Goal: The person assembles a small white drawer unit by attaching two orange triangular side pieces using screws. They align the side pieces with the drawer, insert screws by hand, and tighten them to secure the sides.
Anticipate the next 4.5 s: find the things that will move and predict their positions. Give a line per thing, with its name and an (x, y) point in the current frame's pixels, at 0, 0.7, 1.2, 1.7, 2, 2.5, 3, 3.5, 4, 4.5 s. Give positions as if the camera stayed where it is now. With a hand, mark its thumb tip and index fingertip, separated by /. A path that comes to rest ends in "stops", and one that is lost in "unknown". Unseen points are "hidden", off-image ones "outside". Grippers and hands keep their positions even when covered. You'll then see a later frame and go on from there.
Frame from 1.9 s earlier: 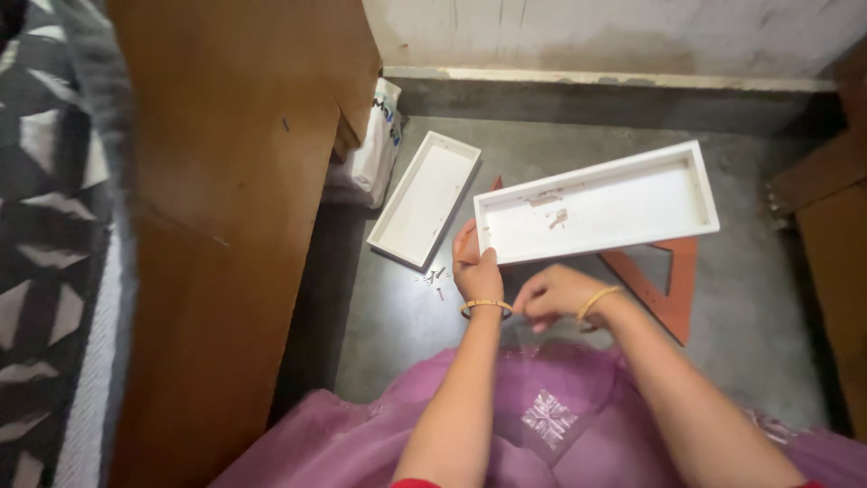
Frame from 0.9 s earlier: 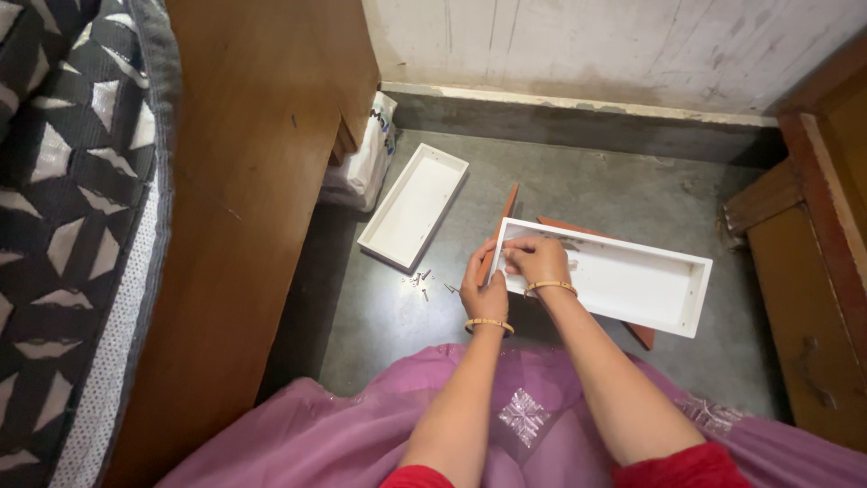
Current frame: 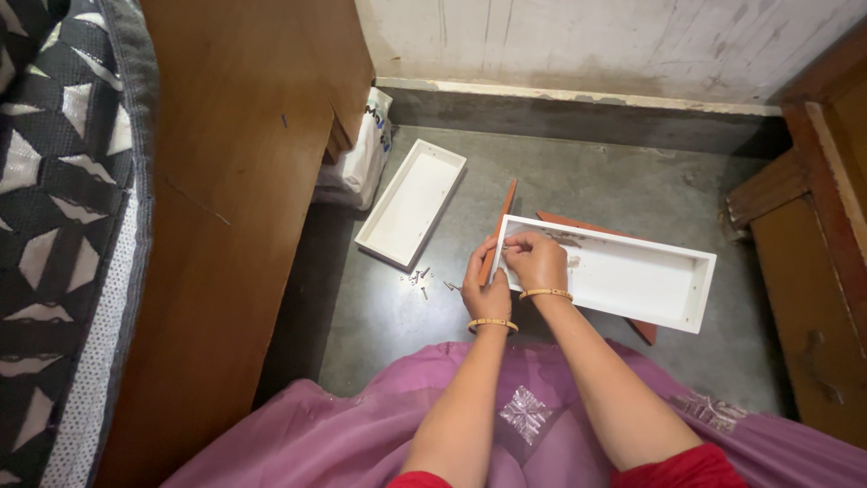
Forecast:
large white tray with chipped paint: (606, 274) (606, 272) (604, 276) (604, 276) (604, 274) (604, 273) (605, 272) (606, 274) (587, 246) (585, 230)
orange triangular side piece: (499, 232) (499, 230) (500, 229) (501, 224) (500, 223) (503, 222) (504, 220) (501, 226) (503, 197) (465, 234)
left hand: (496, 270)/(493, 240) (496, 270)/(493, 242) (494, 274)/(490, 241) (493, 274)/(490, 242) (493, 272)/(490, 241) (493, 272)/(488, 239) (494, 270)/(490, 239) (495, 271)/(490, 241) (484, 253)/(472, 230) (481, 245)/(470, 220)
right hand: (507, 251)/(509, 242) (506, 250)/(507, 244) (514, 245)/(513, 255) (514, 259)/(507, 253) (517, 256)/(507, 244) (516, 254)/(507, 243) (509, 256)/(508, 244) (505, 249)/(509, 251) (495, 254)/(499, 259) (471, 308)/(475, 307)

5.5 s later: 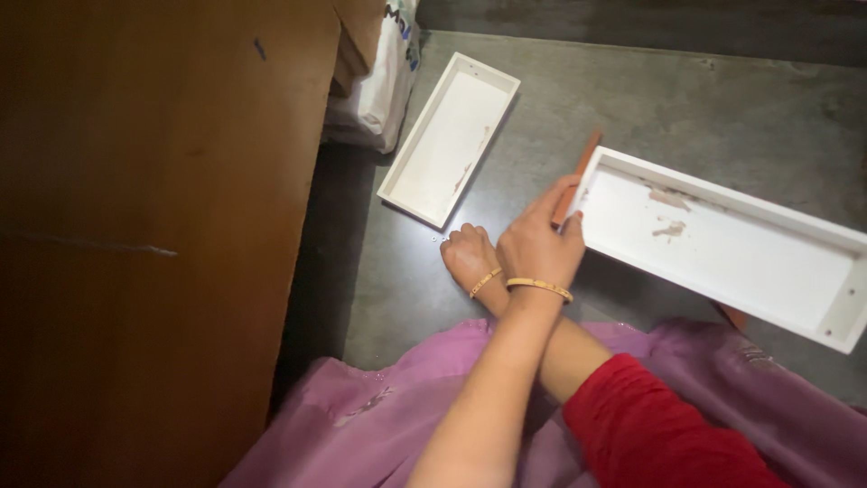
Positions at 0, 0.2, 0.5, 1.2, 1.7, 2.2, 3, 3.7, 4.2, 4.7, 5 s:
large white tray with chipped paint: (718, 244) (719, 229) (719, 227) (724, 202) (719, 207) (728, 228) stops
orange triangular side piece: (576, 179) (564, 174) (563, 182) (550, 208) (550, 214) (555, 217) (558, 221) (553, 224) stops
left hand: (579, 215)/(575, 176) (567, 214)/(560, 176) (568, 219)/(559, 182) (571, 222)/(555, 195) (570, 223)/(554, 204) (572, 227)/(559, 208) stops
right hand: (452, 253)/(452, 254) (456, 262)/(457, 264) (449, 268)/(451, 270) (600, 315)/(588, 302) (593, 228)/(589, 218) (570, 235)/(579, 231) (570, 234)/(579, 235) (572, 234)/(573, 226) (572, 240)/(580, 229) (586, 232)/(579, 225) (582, 242)/(579, 234)

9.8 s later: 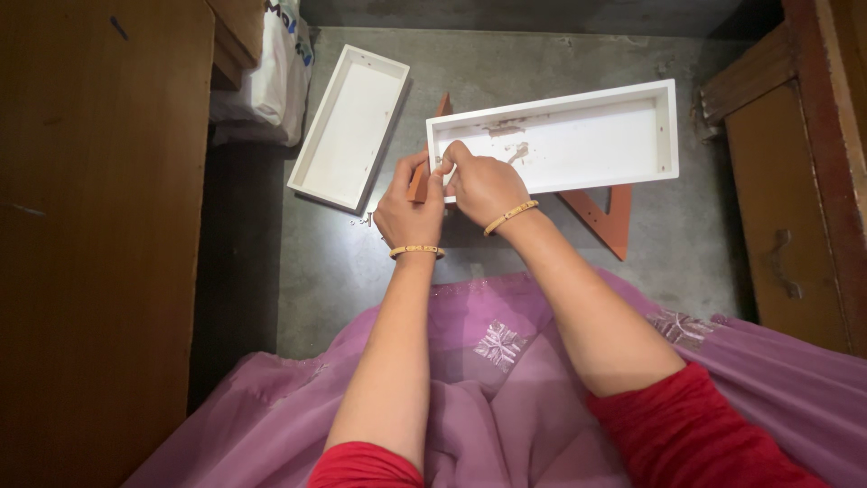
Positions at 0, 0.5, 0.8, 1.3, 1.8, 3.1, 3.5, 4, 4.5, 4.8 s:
large white tray with chipped paint: (554, 140) (556, 147) (555, 146) (556, 146) (560, 163) (504, 97) (498, 104) (493, 104) (494, 117) (490, 119)
orange triangular side piece: (421, 172) (424, 173) (423, 173) (422, 174) (426, 171) outside outside outside outside outside
orange triangular side piece: (603, 213) (603, 213) (603, 213) (603, 213) (603, 213) (603, 213) (610, 158) (621, 140) (773, 1) (587, 149)
left hand: (437, 173)/(425, 157) (438, 175)/(427, 157) (437, 176)/(426, 157) (437, 175)/(425, 157) (442, 174)/(431, 155) (470, 164)/(465, 137) (456, 164)/(450, 130) (454, 164)/(451, 136) (450, 160)/(455, 144) (448, 150)/(453, 144)
right hand: (459, 174)/(454, 166) (448, 179)/(456, 166) (444, 177)/(456, 167) (446, 179)/(455, 165) (457, 169)/(457, 159) (559, 102)/(538, 112) (575, 207)/(595, 187) (591, 190)/(608, 178) (712, 66)/(684, 78) (556, 174)/(552, 151)

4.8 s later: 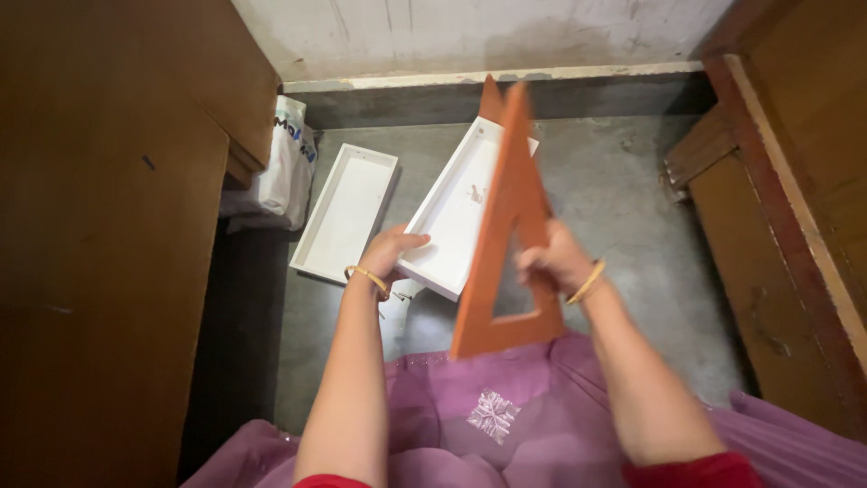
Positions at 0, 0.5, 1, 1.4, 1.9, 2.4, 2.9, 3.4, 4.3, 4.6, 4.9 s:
large white tray with chipped paint: (461, 209) (468, 201) (476, 198) (476, 198) (474, 201) (471, 200) (475, 197) (475, 190) (466, 188) stops
orange triangular side piece: (492, 104) (524, 183) (532, 186) (533, 185) (529, 187) (528, 186) (527, 181) (525, 175) (512, 185) stops
orange triangular side piece: (512, 251) (447, 326) (437, 346) (430, 315) (439, 287) (425, 277) (414, 287) (420, 293) (398, 300) (398, 305) (397, 314)
left hand: (424, 238)/(431, 231) (424, 226)/(428, 215) (431, 228)/(430, 208) (431, 230)/(430, 202) (426, 215)/(428, 195) (404, 217)/(414, 213) (409, 219)/(421, 214) (390, 245)/(395, 248) (445, 329)/(445, 328) (440, 330)/(441, 326) (424, 319)/(421, 313)
right hand: (516, 256)/(514, 235) (462, 322)/(462, 291) (448, 338)/(436, 295) (438, 317)/(435, 299) (441, 300)/(449, 291) (424, 291)/(450, 277) (435, 296)/(456, 258) (436, 280)/(456, 260) (422, 287)/(454, 272) (424, 289)/(456, 272) (431, 295)/(451, 266)

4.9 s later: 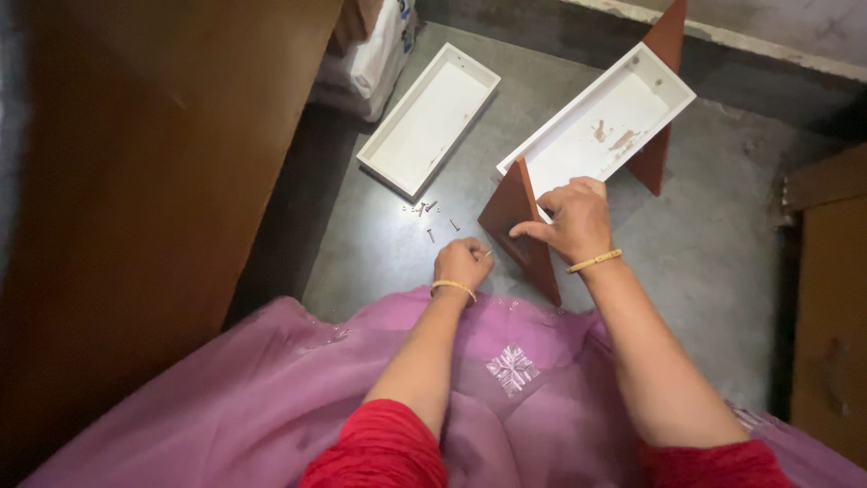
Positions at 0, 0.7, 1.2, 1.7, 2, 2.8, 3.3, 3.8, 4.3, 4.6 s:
large white tray with chipped paint: (597, 130) (592, 133) (590, 137) (593, 140) (600, 144) (606, 146) (610, 146) stops
orange triangular side piece: (656, 146) (650, 148) (646, 154) (646, 155) (657, 161) (684, 151) (697, 158) stops
orange triangular side piece: (520, 226) (526, 228) (518, 223) (502, 215) (510, 218) (521, 219) (517, 201) (524, 198) stops
small metal screw: (486, 253) (521, 217) (521, 220) (505, 211) (511, 218) (502, 217) (497, 212) (505, 214) stops
left hand: (486, 259)/(484, 252) (514, 216)/(510, 208) (521, 220)/(509, 217) (502, 211)/(502, 208) (503, 217)/(505, 215) (502, 218)/(502, 221) (494, 211)/(493, 205) (499, 214)/(500, 209) (505, 215)/(500, 213) (506, 214)/(498, 215)
right hand: (515, 233)/(546, 211) (525, 231)/(541, 203) (525, 227)/(537, 207) (528, 231)/(538, 210) (528, 234)/(538, 218) (537, 232)/(542, 217) (535, 225)/(540, 214) stops

